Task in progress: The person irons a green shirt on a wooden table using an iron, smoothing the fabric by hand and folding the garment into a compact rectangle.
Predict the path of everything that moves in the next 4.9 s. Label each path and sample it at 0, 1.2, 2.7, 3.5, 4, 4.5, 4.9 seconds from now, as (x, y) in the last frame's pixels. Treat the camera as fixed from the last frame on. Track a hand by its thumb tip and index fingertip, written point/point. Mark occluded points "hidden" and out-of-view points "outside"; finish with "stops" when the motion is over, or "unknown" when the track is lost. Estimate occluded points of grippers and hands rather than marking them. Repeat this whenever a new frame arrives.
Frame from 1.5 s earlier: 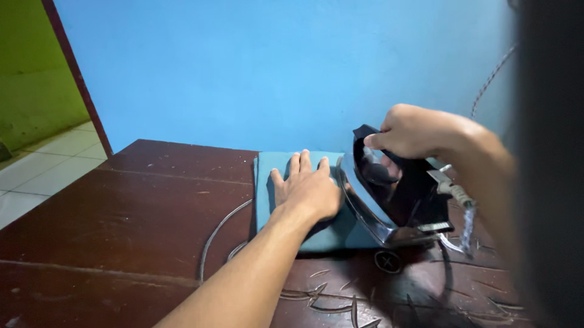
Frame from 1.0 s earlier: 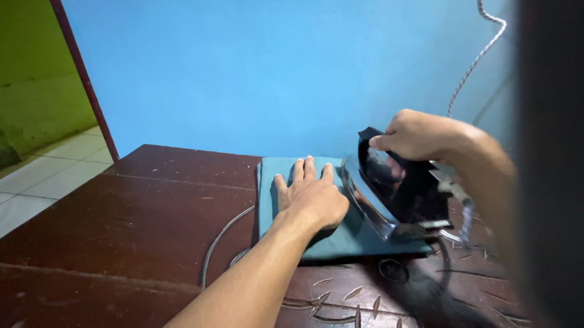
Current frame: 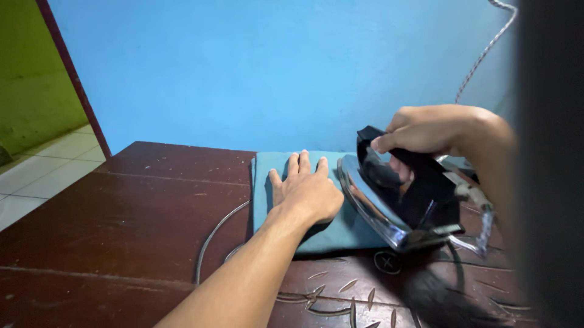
black and chrome clothes iron: (400, 195) (393, 178) (390, 190) (394, 196) (396, 180) (396, 185) (377, 179)
folded teal-green T-shirt: (332, 200) (332, 200) (332, 200) (332, 200) (335, 200) (364, 204) (361, 204)
left hand: (327, 187)/(319, 158) (328, 185)/(320, 159) (326, 187)/(320, 157) (329, 190)/(320, 160) (325, 185)/(317, 157) (322, 186)/(311, 138) (320, 236)/(305, 170)
right hand: (371, 144)/(390, 164) (373, 128)/(383, 148) (362, 139)/(373, 160) (362, 141)/(375, 161) (376, 132)/(389, 153) (368, 129)/(374, 148) (360, 125)/(370, 153)

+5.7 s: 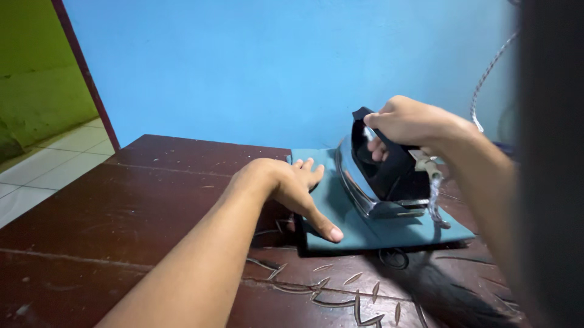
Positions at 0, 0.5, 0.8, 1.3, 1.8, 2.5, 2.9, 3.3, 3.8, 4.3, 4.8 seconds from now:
black and chrome clothes iron: (383, 171) (396, 185) (384, 169) (398, 176) (368, 181) (387, 203) (393, 178) (367, 189) (426, 171) (438, 176) (458, 180)
folded teal-green T-shirt: (370, 197) (373, 190) (364, 189) (391, 199) (385, 198) (390, 196) (404, 203) (404, 212) (399, 209) (393, 204) (354, 199)
left hand: (328, 242)/(313, 169) (340, 235)/(312, 164) (341, 235)/(315, 164) (345, 194)/(329, 152) (315, 183)/(297, 140) (310, 172)/(301, 144) (305, 166)/(302, 140) (288, 157)/(288, 140) (355, 165)/(343, 135) (373, 204)/(331, 154) (300, 205)/(288, 149)
right hand: (366, 120)/(373, 146) (372, 131)/(377, 146) (364, 119)/(370, 142) (368, 119)/(383, 145) (338, 124)/(350, 150) (351, 144)/(365, 164) (361, 116)/(378, 144) (327, 137)/(350, 163) (405, 114)/(405, 134) (435, 120)/(427, 137) (459, 132)/(454, 147)

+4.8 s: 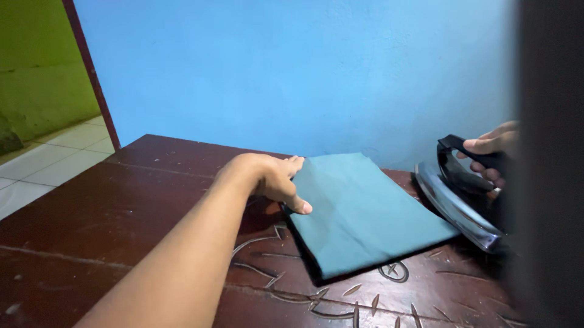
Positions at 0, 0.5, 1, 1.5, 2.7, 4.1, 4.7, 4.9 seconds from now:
black and chrome clothes iron: (464, 193) (465, 170) (429, 168) (452, 176) (473, 206) stops
folded teal-green T-shirt: (360, 210) (356, 211) (355, 211) (355, 211) (351, 213) (343, 224) (336, 223) (336, 222)
left hand: (305, 213)/(293, 156) (302, 214)/(293, 159) (303, 213)/(293, 158) (301, 213)/(290, 158) (263, 172)/(258, 173) (269, 140)/(292, 138) (306, 173)/(291, 158) (306, 173)/(291, 157)
right hand: (466, 145)/(460, 161) (473, 128)/(466, 141) (458, 121)/(447, 126) (470, 130)/(456, 141) (378, 183)/(400, 192) (413, 187)/(399, 182) (318, 174)/(334, 160) (321, 174)/(333, 161)

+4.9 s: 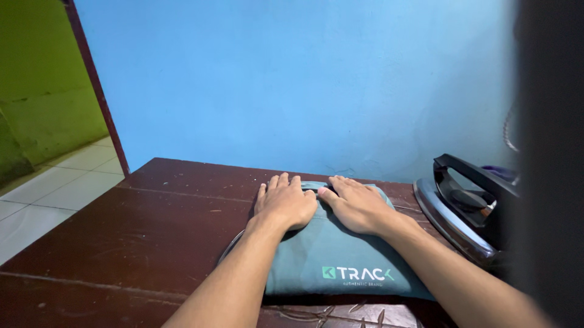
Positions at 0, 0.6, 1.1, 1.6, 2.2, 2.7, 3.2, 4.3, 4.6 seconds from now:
black and chrome clothes iron: (467, 211) (467, 211) (467, 211) (467, 211) (467, 211) (442, 202) (406, 213) (415, 222) (421, 228)
left hand: (309, 190)/(294, 175) (308, 191)/(304, 170) (337, 203)/(337, 197) (336, 204)/(337, 195) (334, 192)/(340, 187) (343, 209)/(343, 200) (345, 210)/(340, 198) (341, 202)/(339, 210) (343, 207)/(347, 199)
right hand: (324, 191)/(335, 178) (344, 174)/(341, 168) (348, 206)/(352, 189) (345, 199)/(354, 180) (450, 179)/(468, 165) (426, 163)/(436, 175) (387, 176)/(411, 186) (389, 180)/(401, 190) (396, 182)/(406, 192)

